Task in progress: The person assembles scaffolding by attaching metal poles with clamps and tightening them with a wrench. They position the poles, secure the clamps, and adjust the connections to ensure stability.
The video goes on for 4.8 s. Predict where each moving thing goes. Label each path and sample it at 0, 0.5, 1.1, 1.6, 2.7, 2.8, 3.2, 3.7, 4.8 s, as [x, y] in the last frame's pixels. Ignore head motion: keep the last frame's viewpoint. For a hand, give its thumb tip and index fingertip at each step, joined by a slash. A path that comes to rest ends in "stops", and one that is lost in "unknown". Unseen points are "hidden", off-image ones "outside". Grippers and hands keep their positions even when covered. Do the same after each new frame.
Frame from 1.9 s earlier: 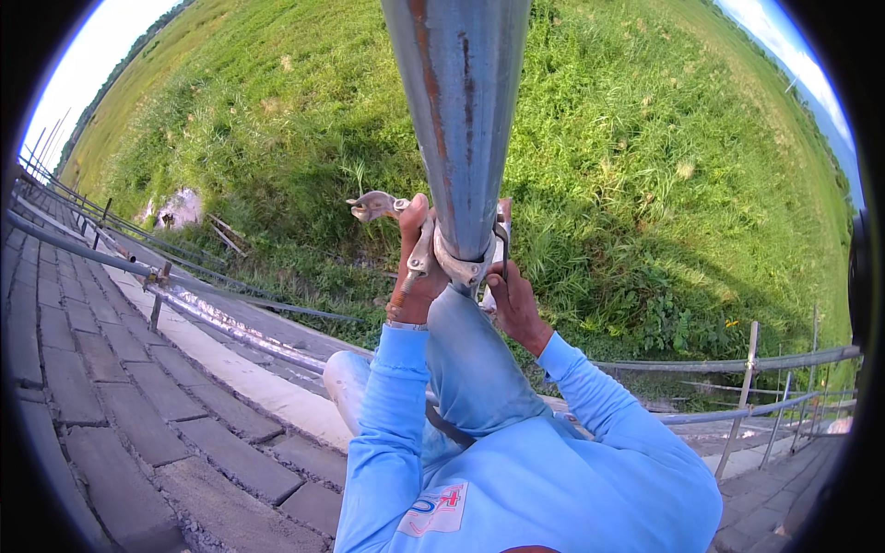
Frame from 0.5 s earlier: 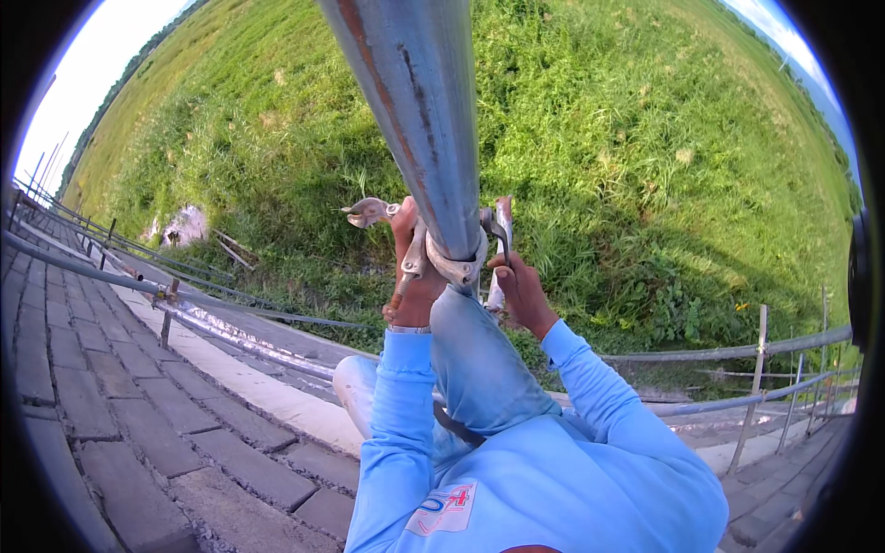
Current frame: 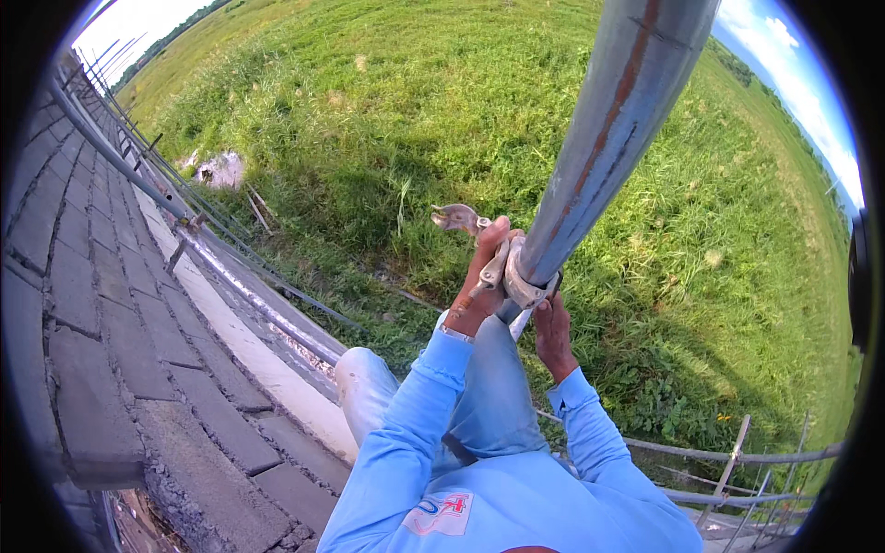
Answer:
metal ring wrench: [555, 289] [559, 307] [560, 314] [561, 315] [560, 285] [563, 278] [562, 280] [559, 291] [568, 300]
left hand: [496, 217]/[529, 235] [503, 218]/[524, 243] [503, 212]/[523, 240] [504, 220]/[523, 241] [478, 231]/[519, 232] [470, 236]/[510, 234] [495, 263]/[510, 248] [500, 227]/[520, 248] [500, 202]/[507, 235]
right hand: [540, 301]/[536, 299] [547, 318]/[532, 331] [565, 322]/[539, 351] [565, 331]/[538, 363] [553, 294]/[543, 291] [556, 286]/[548, 281] [560, 287]/[546, 291] [556, 304]/[541, 325] [567, 311]/[545, 336]

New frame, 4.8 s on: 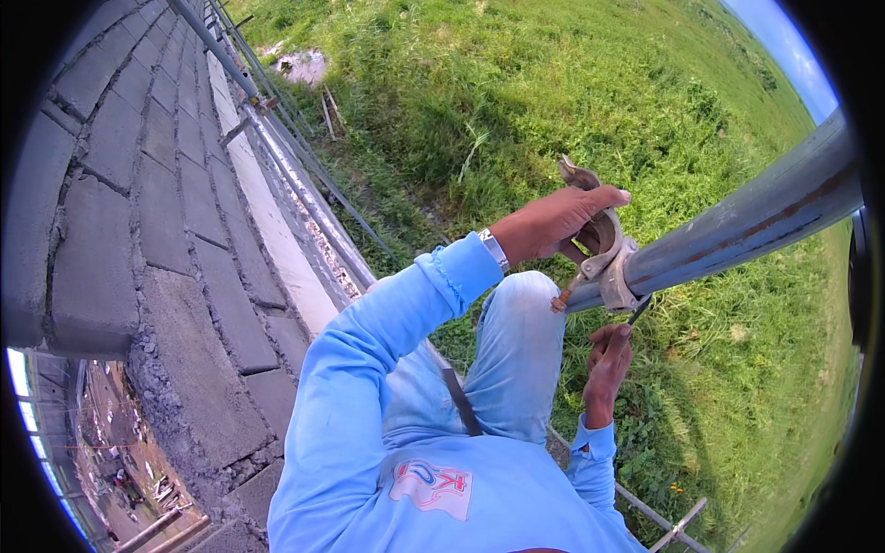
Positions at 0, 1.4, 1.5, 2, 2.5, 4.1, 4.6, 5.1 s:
metal ring wrench: [633, 317] [710, 325] [793, 335] hidden hidden hidden hidden hidden
left hand: [623, 196]/[613, 231] [617, 189]/[607, 237] [619, 186]/[606, 240] [600, 177]/[608, 225] [532, 189]/[552, 210] [751, 253]/[740, 194] [798, 307]/[782, 230] [796, 295]/[777, 227]
right hand: [630, 327]/[596, 341] [698, 320]/[671, 317] [804, 305]/[790, 267] unknown

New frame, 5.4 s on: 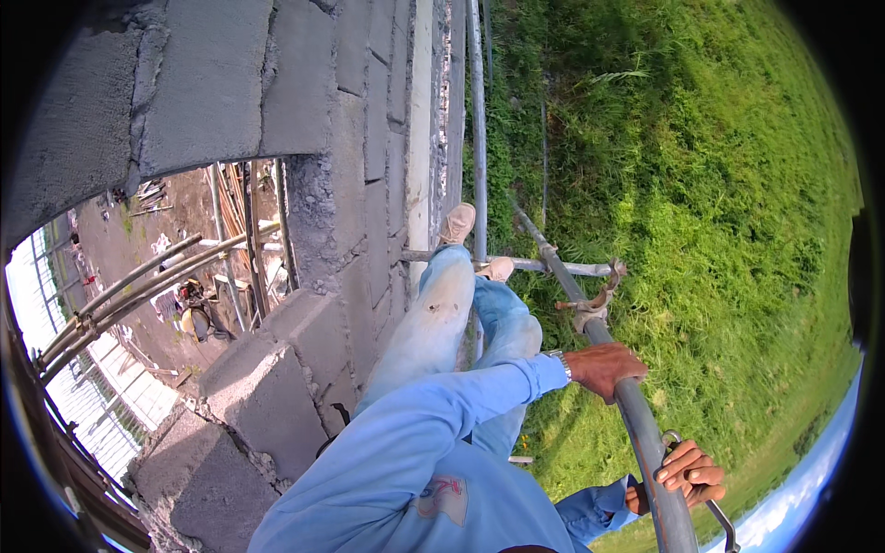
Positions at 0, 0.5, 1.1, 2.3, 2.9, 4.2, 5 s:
metal ring wrench: [708, 500] [721, 521] [720, 520] [714, 520] [707, 510] [681, 473] [716, 497]
left hand: [609, 400]/[628, 382] [601, 397]/[628, 381] [478, 243]/[478, 230] [313, 115]/[314, 89] [394, 148]/[396, 131] unknown
right hand: [720, 492]/[691, 478] [705, 533]/[698, 530] [712, 509]/[688, 514] [707, 513]/[685, 514] [722, 488]/[688, 503] [695, 516]/[697, 488] [667, 526]/[676, 494]

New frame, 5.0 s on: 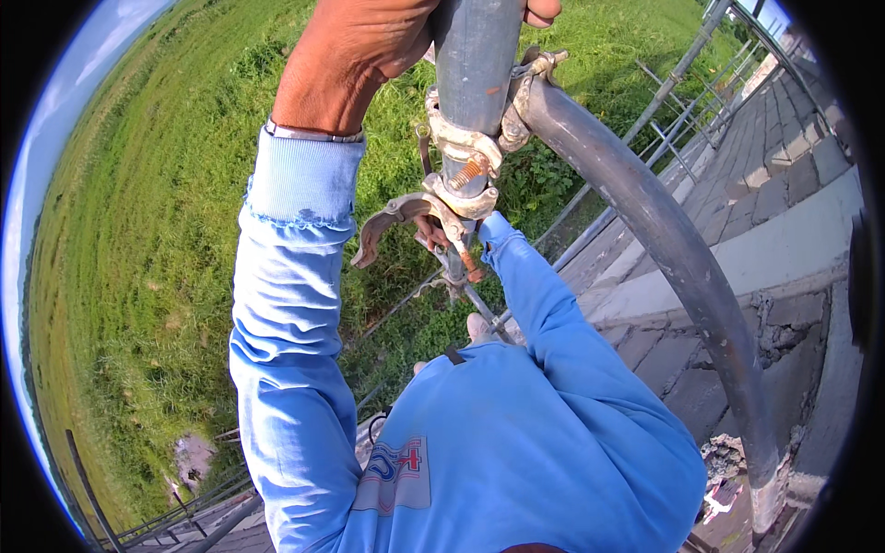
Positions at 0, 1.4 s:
metal ring wrench: [426, 163] [636, 488]
right hand: [471, 172]/[455, 190] [636, 515]/[633, 490]

